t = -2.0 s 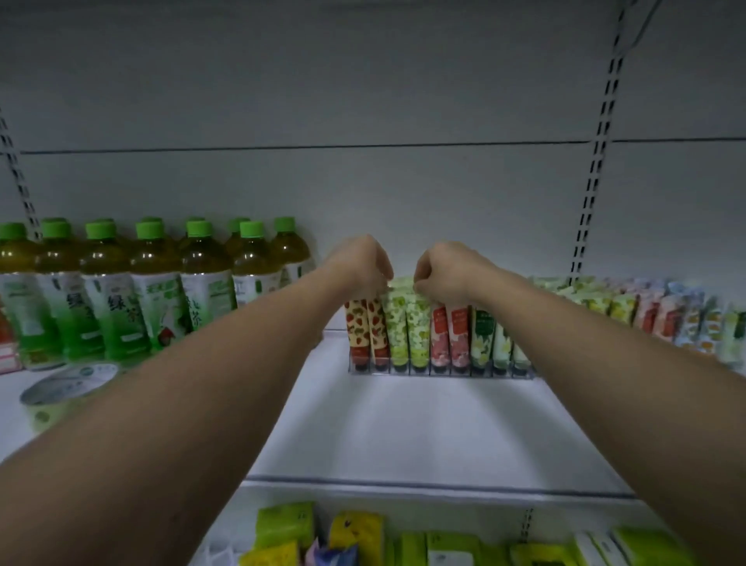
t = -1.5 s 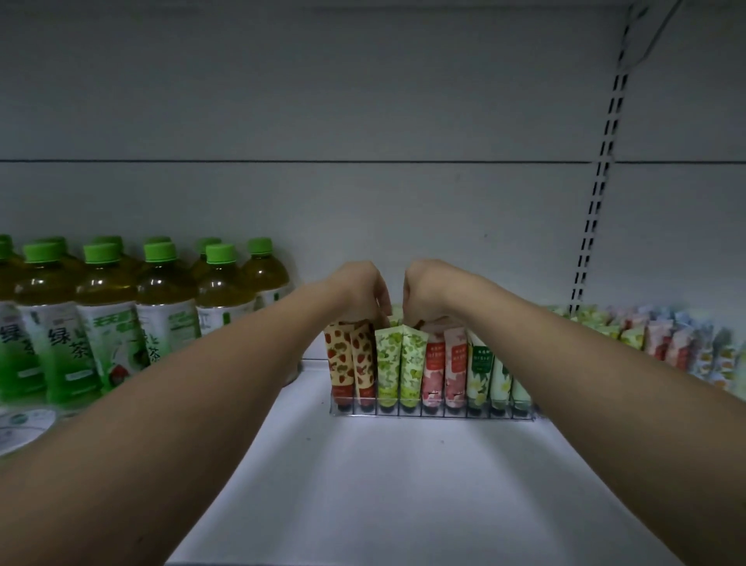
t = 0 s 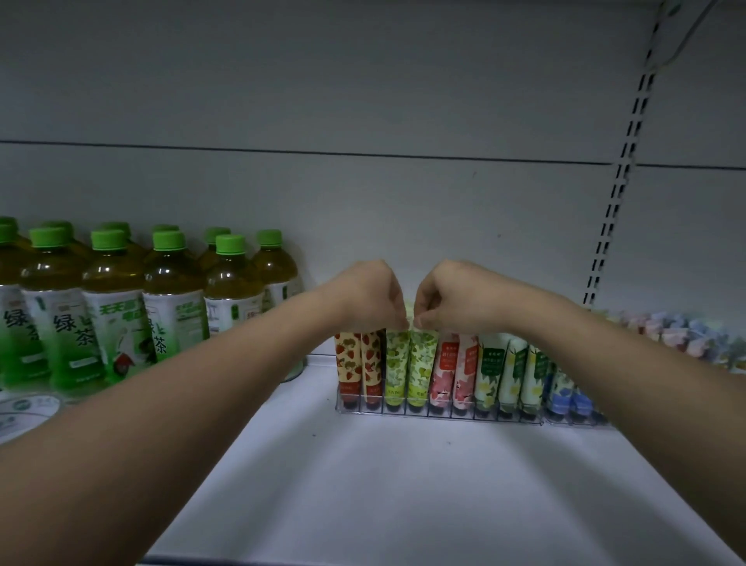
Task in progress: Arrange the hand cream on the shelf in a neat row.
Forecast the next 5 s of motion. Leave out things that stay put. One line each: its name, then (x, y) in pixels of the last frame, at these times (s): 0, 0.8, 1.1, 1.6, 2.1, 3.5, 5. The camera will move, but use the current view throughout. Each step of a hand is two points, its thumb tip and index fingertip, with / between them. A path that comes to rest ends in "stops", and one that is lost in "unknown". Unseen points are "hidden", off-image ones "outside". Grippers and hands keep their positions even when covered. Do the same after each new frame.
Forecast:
left hand: (408, 318)/(403, 316) (399, 328)/(401, 318) (399, 327)/(400, 319) (354, 280)/(362, 275) (354, 298)/(356, 303) (359, 306)/(359, 307) (351, 313)/(352, 315)
right hand: (411, 320)/(417, 322) (428, 320)/(417, 327) (431, 319)/(417, 327) (388, 282)/(383, 282) (374, 300)/(370, 302) (375, 307)/(376, 308) (381, 295)/(375, 299)

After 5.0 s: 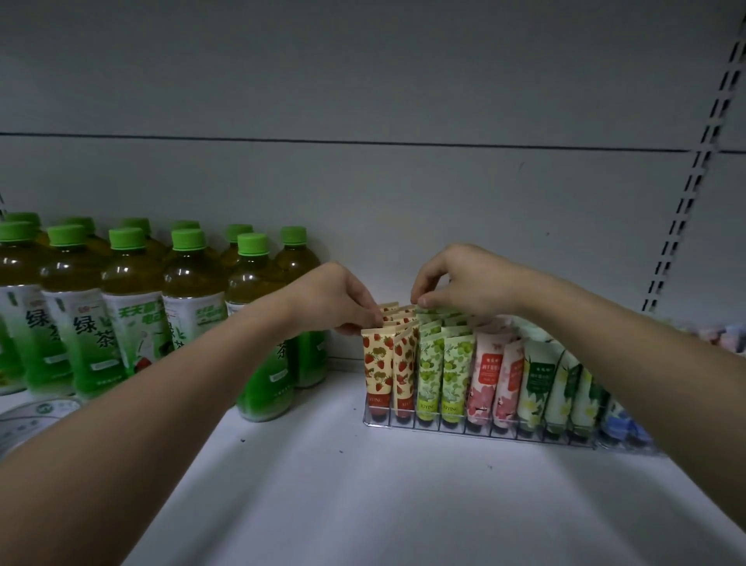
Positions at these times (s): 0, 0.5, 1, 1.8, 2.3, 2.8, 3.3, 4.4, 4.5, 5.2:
strawberry print hand cream tube: (379, 373) (379, 373) (379, 373) (379, 376) (410, 392) stops
left hand: (380, 319)/(381, 321) (381, 319)/(380, 322) (386, 317)/(384, 319) (387, 331)/(387, 333) (399, 314)/(393, 310) (472, 332)/(450, 300) (502, 355)/(496, 336) (491, 338)/(487, 329) (490, 338)/(487, 327) (521, 356)/(486, 312)
right hand: (414, 300)/(407, 304) (406, 318)/(403, 323) (401, 319)/(397, 323) (402, 332)/(403, 335) (431, 258)/(430, 269) (509, 329)/(503, 312) (568, 333)/(551, 308) (509, 345)/(509, 344) (508, 343)/(509, 345) (521, 329)/(519, 309)

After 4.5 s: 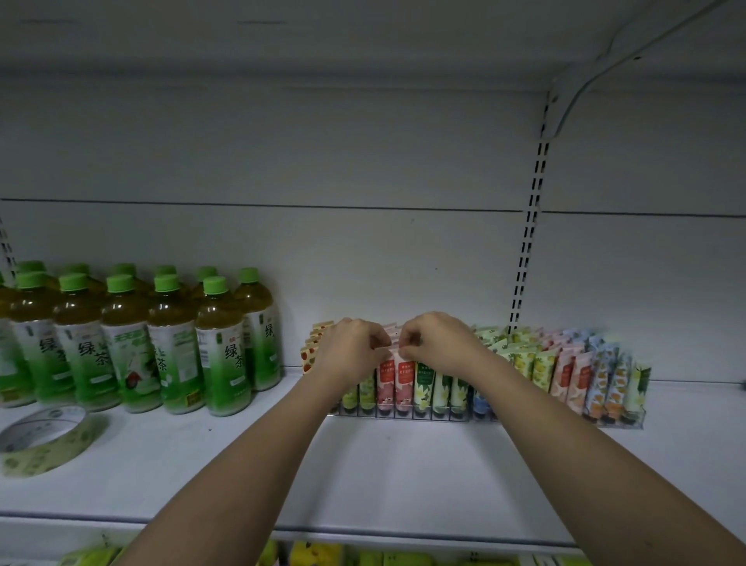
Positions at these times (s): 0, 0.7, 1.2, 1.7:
left hand: (389, 347)/(389, 339) (403, 358)/(388, 328) (534, 345)/(531, 334) (625, 350)/(606, 349)
right hand: (398, 350)/(400, 351) (401, 339)/(409, 325) (542, 320)/(536, 324) (637, 353)/(621, 343)

